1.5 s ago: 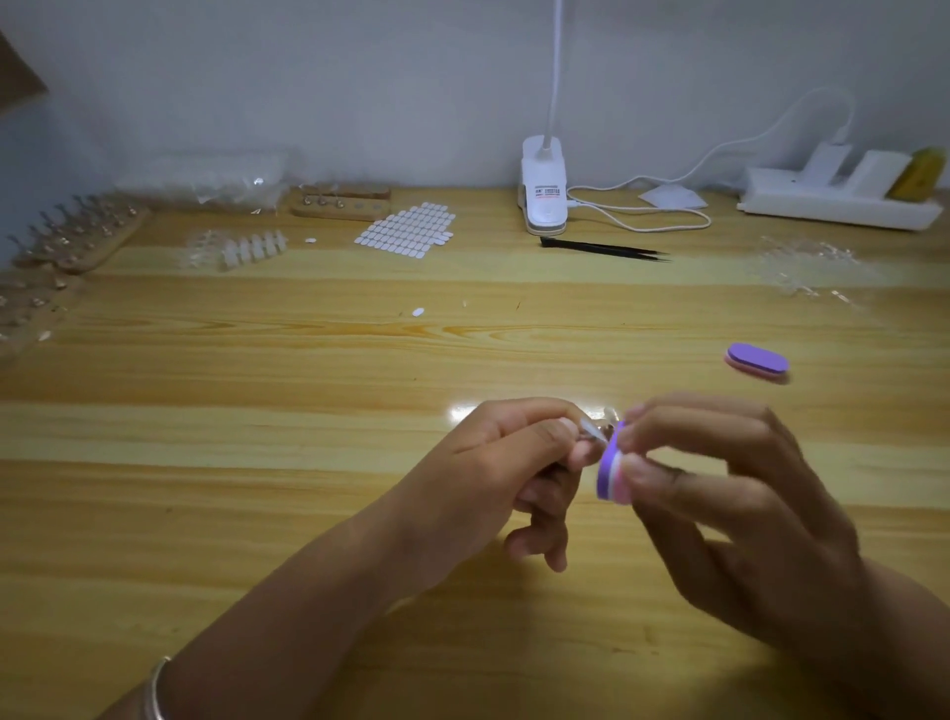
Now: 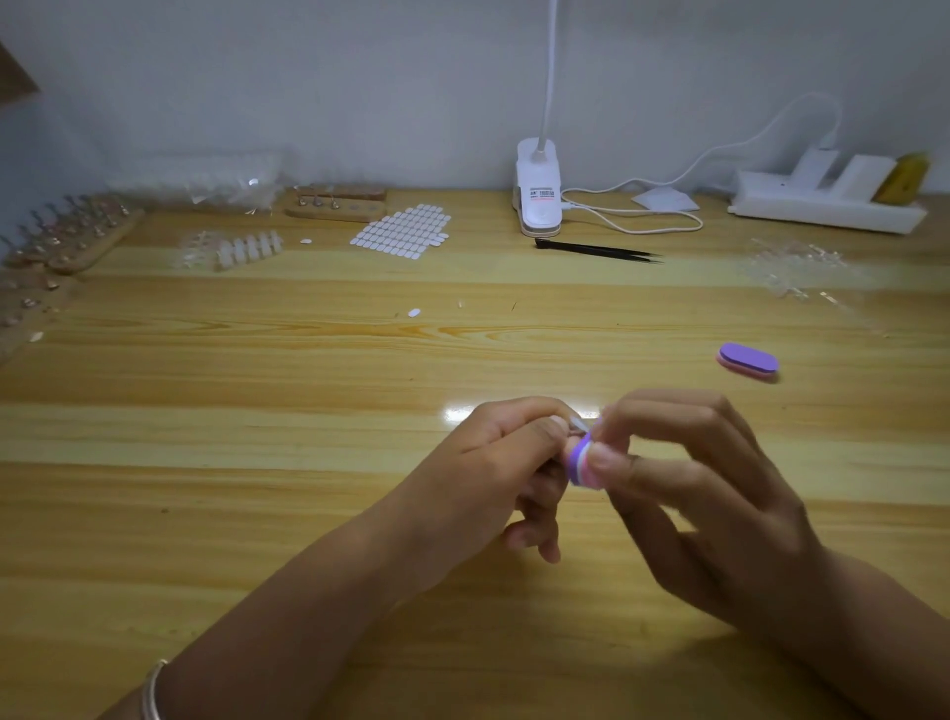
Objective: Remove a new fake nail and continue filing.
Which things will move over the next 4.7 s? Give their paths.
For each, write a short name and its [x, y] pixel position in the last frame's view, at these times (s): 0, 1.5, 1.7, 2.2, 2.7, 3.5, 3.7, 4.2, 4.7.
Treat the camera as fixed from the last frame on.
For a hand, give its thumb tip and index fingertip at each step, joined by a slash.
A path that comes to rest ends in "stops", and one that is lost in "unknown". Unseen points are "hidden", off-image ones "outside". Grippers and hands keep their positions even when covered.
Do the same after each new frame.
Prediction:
purple and pink nail buffer block: [586, 462] [576, 455] [597, 436] [579, 454] [669, 363] [637, 389] [638, 390] [622, 402] [623, 406]
fake nail on metal holder peg: [577, 425] [573, 409] [573, 412] [574, 423] [583, 421] [589, 405] stops
left hand: [577, 425]/[587, 475] [566, 414]/[587, 466] [565, 417]/[577, 465] [575, 425]/[589, 472] [576, 419]/[581, 464] [569, 406]/[598, 422] [569, 405]/[595, 428] [576, 409]/[602, 435] [575, 409]/[601, 435]
right hand: [613, 446]/[599, 430] [599, 457]/[582, 442] [614, 446]/[601, 421] [605, 459]/[590, 437] [663, 387]/[692, 348] [637, 415]/[650, 366] [642, 416]/[659, 365] [621, 426]/[644, 380] [625, 426]/[640, 380]

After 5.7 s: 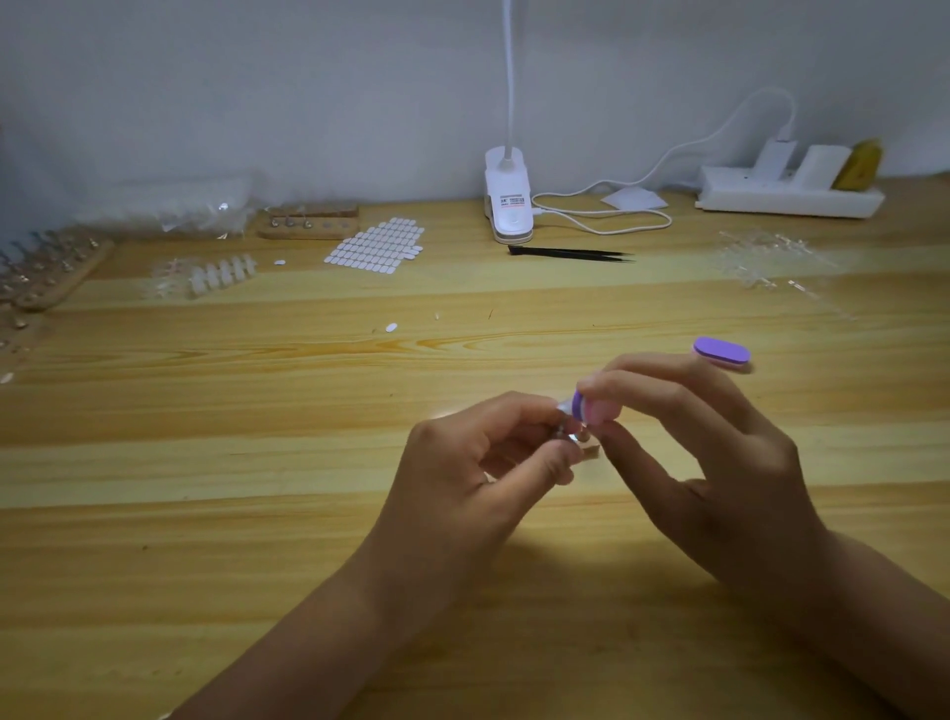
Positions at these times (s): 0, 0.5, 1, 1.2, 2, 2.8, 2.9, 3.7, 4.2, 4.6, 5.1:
purple and pink nail buffer block: [592, 407] [584, 419] [615, 380] [601, 390] [612, 413] [587, 394] [591, 389] [569, 419] [567, 424] [574, 419] [565, 437]
left hand: [575, 449]/[592, 423] [581, 445]/[599, 431] [570, 438]/[588, 442] [571, 434]/[593, 449] [555, 411]/[581, 456] [567, 437]/[581, 461] [567, 437]/[577, 461] [568, 443]/[575, 439] [568, 440]/[583, 431] [563, 434]/[586, 420] [552, 432]/[571, 412]
right hand: [601, 413]/[595, 372] [603, 416]/[591, 396] [624, 394]/[613, 371] [626, 398]/[601, 370] [624, 416]/[619, 377] [621, 398]/[596, 359] [620, 395]/[595, 353] [596, 422]/[575, 378] [601, 421]/[574, 390] [605, 412]/[584, 381] [594, 429]/[565, 407]

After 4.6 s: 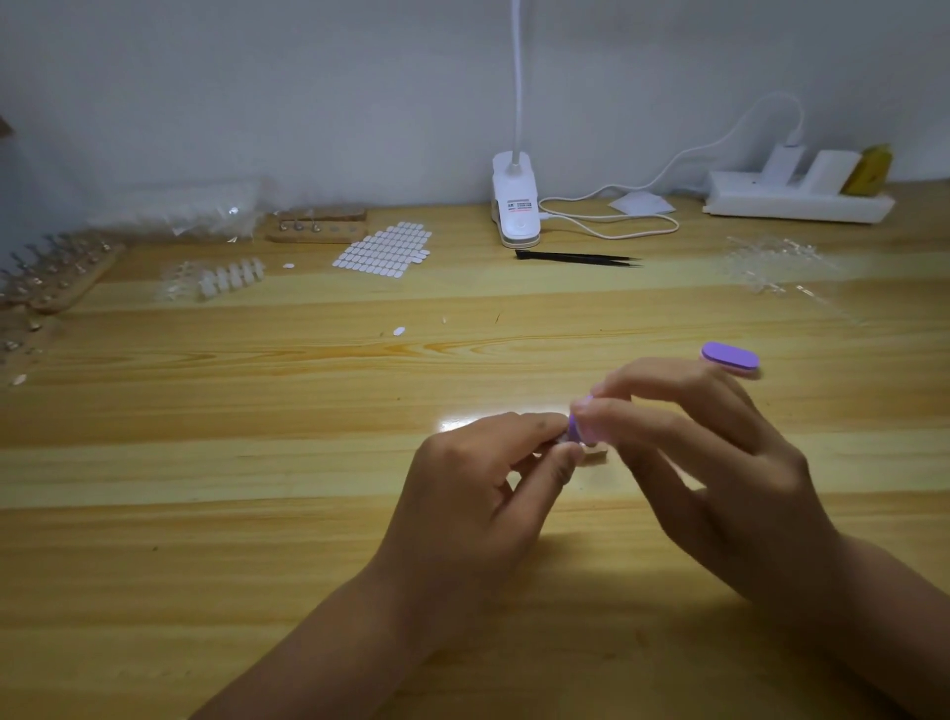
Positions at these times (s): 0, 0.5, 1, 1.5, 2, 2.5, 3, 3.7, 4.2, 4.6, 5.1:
purple and pink nail buffer block: [583, 425] [575, 442] [624, 378] [586, 440] [616, 399] [656, 410] [682, 404] [680, 394] [610, 408] [604, 405] [608, 419]
fake nail on metal holder peg: hidden hidden [574, 427] [565, 417] [557, 406] [562, 431] stops
fake nail on metal holder peg: [591, 434] [591, 434] [591, 434] [591, 434] [591, 434] [591, 434] [619, 410] [591, 429] [588, 428] [584, 423] [589, 434]
left hand: [572, 439]/[596, 426] [561, 437]/[580, 417] [560, 432]/[580, 433] [575, 436]/[598, 419] [565, 410]/[572, 407] [578, 436]/[578, 412] [565, 436]/[566, 408] [606, 455]/[592, 396] [613, 461]/[590, 399] [609, 456]/[584, 400] [613, 460]/[597, 402]
right hand: [614, 418]/[594, 387] [603, 435]/[575, 413] [640, 387]/[624, 355] [611, 430]/[581, 399] [621, 403]/[607, 383] [636, 399]/[615, 395] [611, 426]/[612, 415] [692, 375]/[607, 376] [620, 423]/[619, 372] [618, 412]/[613, 383] [619, 427]/[617, 394]

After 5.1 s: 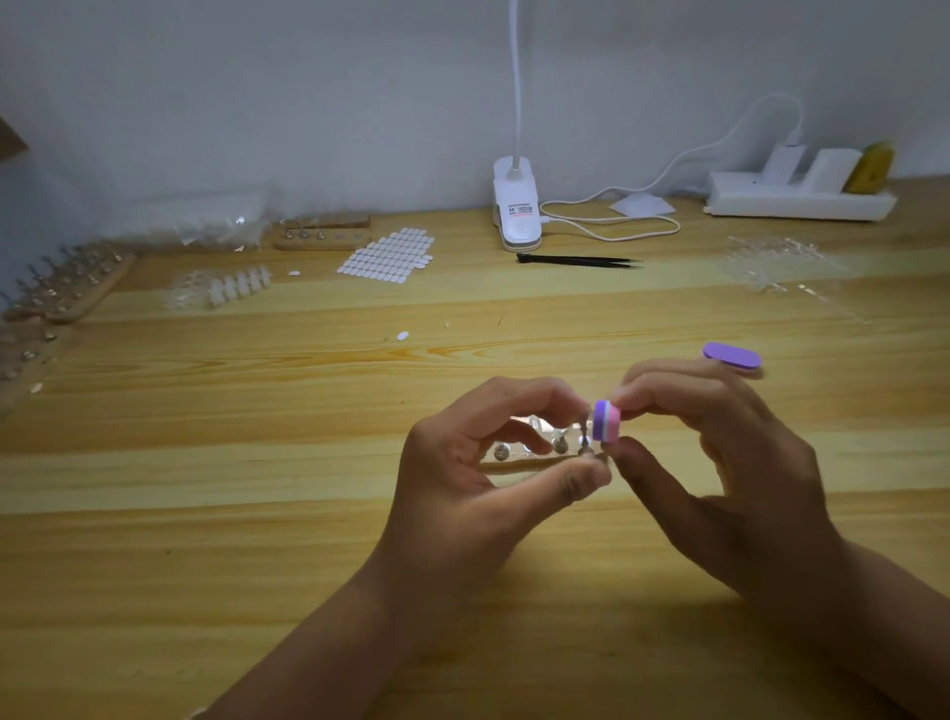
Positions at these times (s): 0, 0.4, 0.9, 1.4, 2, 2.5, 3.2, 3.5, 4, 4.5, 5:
purple and pink nail buffer block: [606, 420] [610, 409] [597, 410] [634, 393] [577, 412] [594, 400] [593, 432] [600, 418] [593, 404] [591, 410] [593, 415]
fake nail on metal holder peg: [585, 435] [583, 427] [569, 417] [589, 426] [560, 423] [568, 422] [578, 435] [585, 443] [569, 425] [571, 431] [571, 416]
left hand: [610, 461]/[594, 404] [605, 461]/[592, 406] [592, 454]/[580, 406] [597, 462]/[594, 404] [594, 452]/[574, 397] [594, 453]/[574, 397] [604, 457]/[587, 397] [608, 461]/[586, 407] [596, 461]/[579, 407] [600, 462]/[585, 407] [588, 448]/[583, 409]
right hand: [617, 429]/[614, 396] [622, 421]/[626, 389] [609, 413]/[607, 397] [608, 412]/[637, 347] [601, 433]/[591, 369] [611, 419]/[606, 362] [609, 446]/[603, 387] [626, 433]/[617, 382] [612, 421]/[598, 375] [615, 425]/[605, 374] [609, 425]/[598, 379]

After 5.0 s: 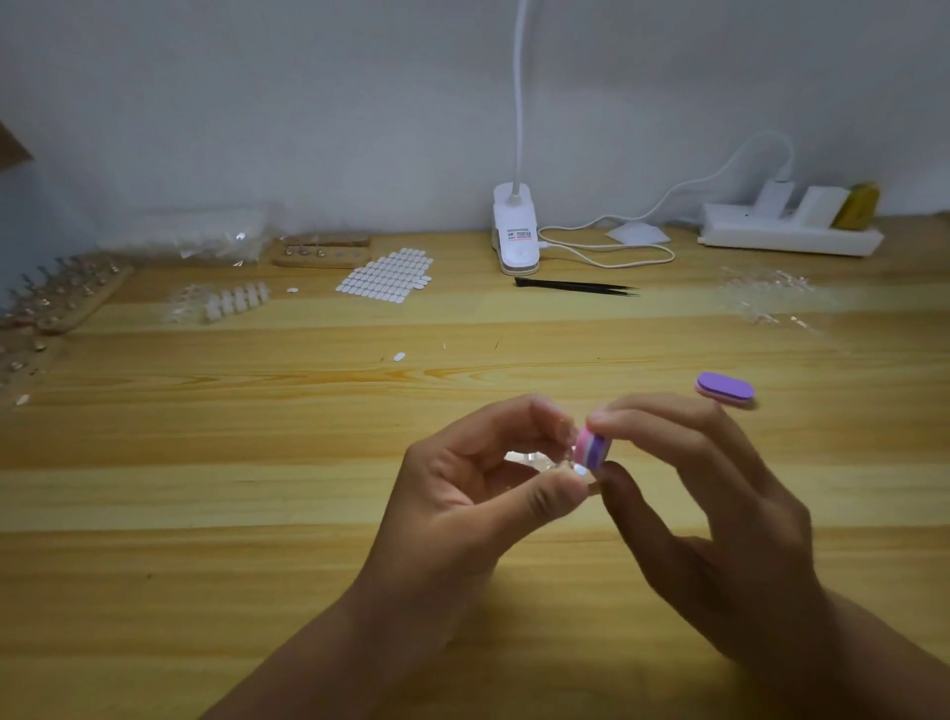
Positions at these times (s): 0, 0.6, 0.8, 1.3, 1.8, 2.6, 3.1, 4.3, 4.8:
purple and pink nail buffer block: [591, 447] [604, 437] [615, 416] [587, 456] [575, 478] [595, 455] [589, 481] [601, 487] [624, 422]
fake nail on metal holder peg: [570, 450] [564, 444] [539, 431] [559, 448] [561, 447] [564, 446] [565, 451] [577, 473] [566, 455]
left hand: [586, 482]/[582, 441] [560, 452]/[573, 428] [529, 436]/[562, 431] [574, 465]/[586, 456] [571, 460]/[587, 459] [568, 459]/[588, 461] [573, 460]/[586, 474] [575, 464]/[597, 503] [556, 449]/[567, 509]
right hand: [606, 457]/[596, 411] [621, 447]/[615, 401] [629, 431]/[626, 384] [619, 454]/[592, 414] [608, 469]/[584, 434] [619, 457]/[604, 419] [613, 470]/[596, 434] [615, 485]/[613, 433] [637, 431]/[628, 389]

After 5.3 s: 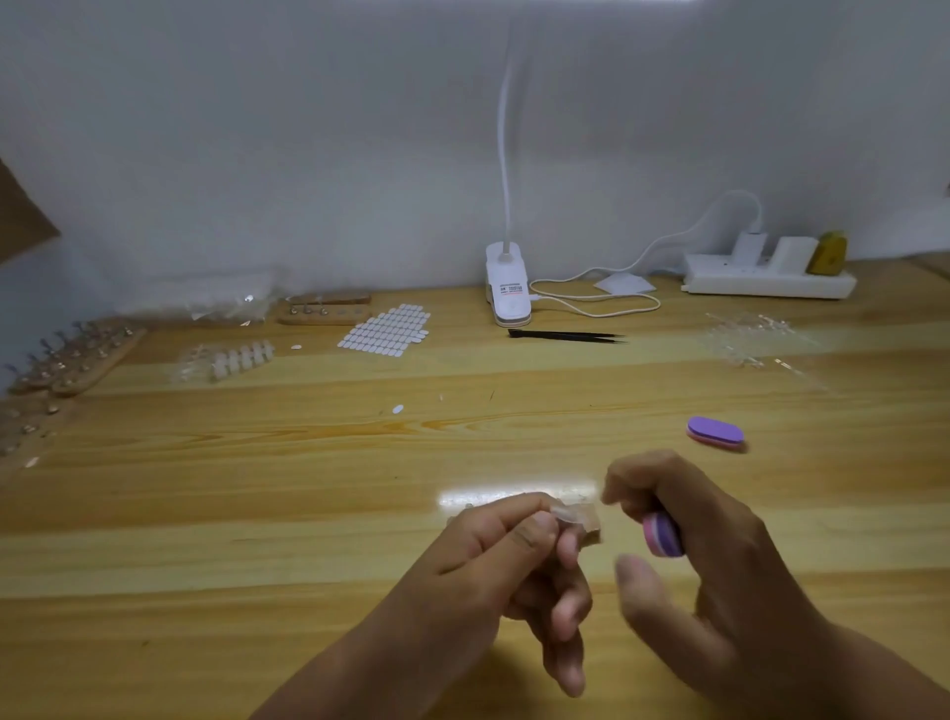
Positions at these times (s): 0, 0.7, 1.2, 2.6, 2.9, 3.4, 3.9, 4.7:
purple and pink nail buffer block: [662, 533] [673, 542] [679, 484] [571, 511] [604, 511] [616, 486] [620, 470] [594, 531]
fake nail on metal holder peg: [566, 517] [587, 525] [556, 515] [567, 545] [567, 509] [564, 490] [571, 499] [573, 506]
left hand: [564, 513]/[570, 569] [598, 564]/[585, 498] [574, 548]/[566, 489] [578, 565]/[569, 517] [569, 535]/[579, 492] [561, 498]/[591, 464] [567, 503]/[599, 479] [575, 511]/[606, 490]
right hand: [631, 550]/[606, 514] [597, 500]/[591, 496] [674, 520]/[639, 459] [606, 509]/[572, 477] [613, 521]/[607, 471] [634, 492]/[629, 450] [636, 479]/[627, 440] [614, 514]/[607, 482]

